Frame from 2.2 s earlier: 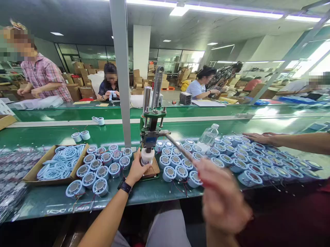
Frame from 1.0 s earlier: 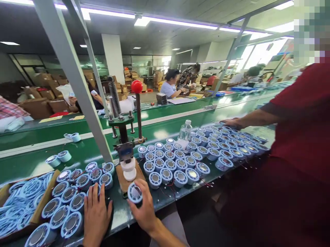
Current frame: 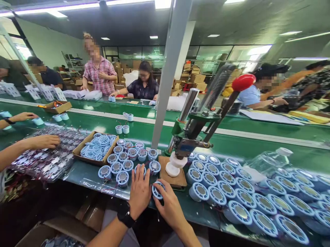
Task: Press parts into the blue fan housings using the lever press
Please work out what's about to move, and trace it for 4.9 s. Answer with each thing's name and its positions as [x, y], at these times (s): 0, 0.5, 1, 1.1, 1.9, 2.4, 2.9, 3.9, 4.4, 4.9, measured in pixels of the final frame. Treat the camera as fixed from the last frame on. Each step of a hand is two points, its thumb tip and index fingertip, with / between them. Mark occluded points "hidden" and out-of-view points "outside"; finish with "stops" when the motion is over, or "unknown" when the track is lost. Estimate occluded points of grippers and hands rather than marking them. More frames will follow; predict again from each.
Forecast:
blue fan housing: [158, 190] [149, 172] stops
blue fan housing: [122, 178] [122, 178] [122, 181] [127, 184] [170, 200] stops
left hand: [145, 182]/[149, 168] [108, 151]/[110, 146] [107, 144]/[105, 144] [106, 143]/[105, 145] [100, 138]/[100, 140] [101, 144]/[101, 144] [101, 148]/[103, 148] [104, 152]/[107, 150] [106, 148]/[104, 148] [117, 155]/[117, 153]
right hand: [158, 195]/[153, 186] [149, 175]/[146, 170] [125, 190]/[117, 179] [129, 192]/[122, 185] [169, 204]/[169, 197] [171, 206]/[170, 199] [172, 202]/[173, 196] [171, 203]/[171, 196] stops

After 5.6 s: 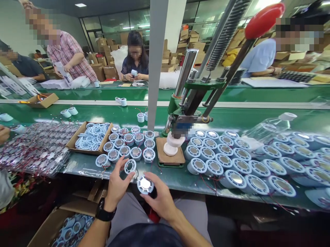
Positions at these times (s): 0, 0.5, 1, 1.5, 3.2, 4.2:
press lever with red knob: [264, 21] [264, 21] [264, 21] hidden [301, 25] [261, 23]
blue fan housing: [146, 185] [139, 175] [139, 175] [138, 176] [172, 145] [132, 171]
blue slotted plastic ring: [130, 166] [139, 173] [139, 173] [138, 174] [172, 142] [131, 169]
left hand: [133, 171]/[126, 155] [139, 180]/[135, 160] [138, 181]/[133, 162] [140, 179]/[132, 165] [178, 153]/[168, 131] [99, 139]/[100, 135]
right hand: [145, 191]/[145, 176] [138, 180]/[141, 163] [138, 180]/[145, 159] [140, 179]/[138, 165] [308, 25]/outside [133, 176]/[129, 168]

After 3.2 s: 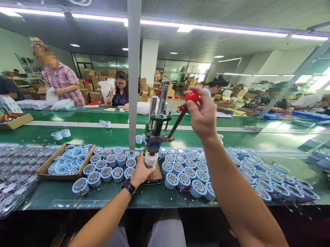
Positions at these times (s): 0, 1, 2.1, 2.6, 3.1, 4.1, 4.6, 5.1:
press lever with red knob: [192, 98] [182, 93] [182, 93] [182, 93] [182, 93] [182, 93] [182, 88] [197, 196]
blue fan housing: [150, 162] [113, 193] hidden hidden hidden hidden hidden hidden
blue slotted plastic ring: [150, 159] [113, 191] hidden hidden hidden hidden hidden hidden
blue slotted plastic ring: hidden hidden [129, 197] [130, 197] [129, 195] [149, 190] [150, 161] [151, 164]
blue fan housing: hidden hidden hidden [176, 174] [156, 192] [149, 192] [149, 164] [151, 166]
left hand: [155, 169]/[146, 150] [78, 161]/[80, 157] [124, 202]/[132, 190] [128, 205]/[132, 186] [128, 199]/[129, 184] [150, 197]/[149, 182] [155, 164]/[152, 155] [155, 169]/[150, 153]
right hand: [190, 101]/[188, 88] [114, 199]/[110, 189] unknown

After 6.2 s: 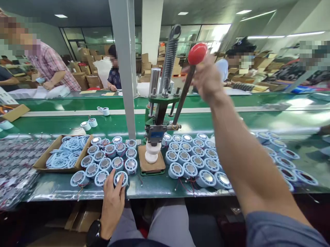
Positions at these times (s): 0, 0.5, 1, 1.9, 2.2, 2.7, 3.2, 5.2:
blue slotted plastic ring: [121, 178] [121, 172] stops
blue fan housing: [121, 180] [121, 173] stops
blue fan housing: hidden hidden [188, 180] [156, 186] [153, 184] [151, 184] [152, 184] [156, 164]
blue slotted plastic ring: hidden hidden hidden [156, 184] [152, 182] [151, 182] [152, 183] [156, 162]
left hand: [121, 185]/[125, 175] [93, 172]/[99, 162] [76, 141]/[73, 143] [150, 191]/[158, 185] [150, 188]/[153, 181] [152, 188]/[149, 169] [154, 190]/[151, 174] [159, 171]/[151, 152]

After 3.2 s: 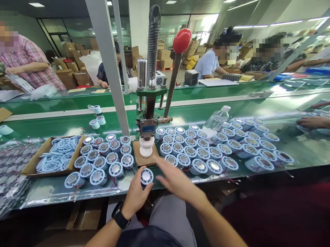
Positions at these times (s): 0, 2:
blue fan housing: [147, 178] [149, 157]
blue slotted plastic ring: [147, 176] [150, 156]
left hand: [149, 183]/[146, 168] [153, 164]/[144, 147]
right hand: [161, 173]/[152, 154] [169, 138]/[182, 116]

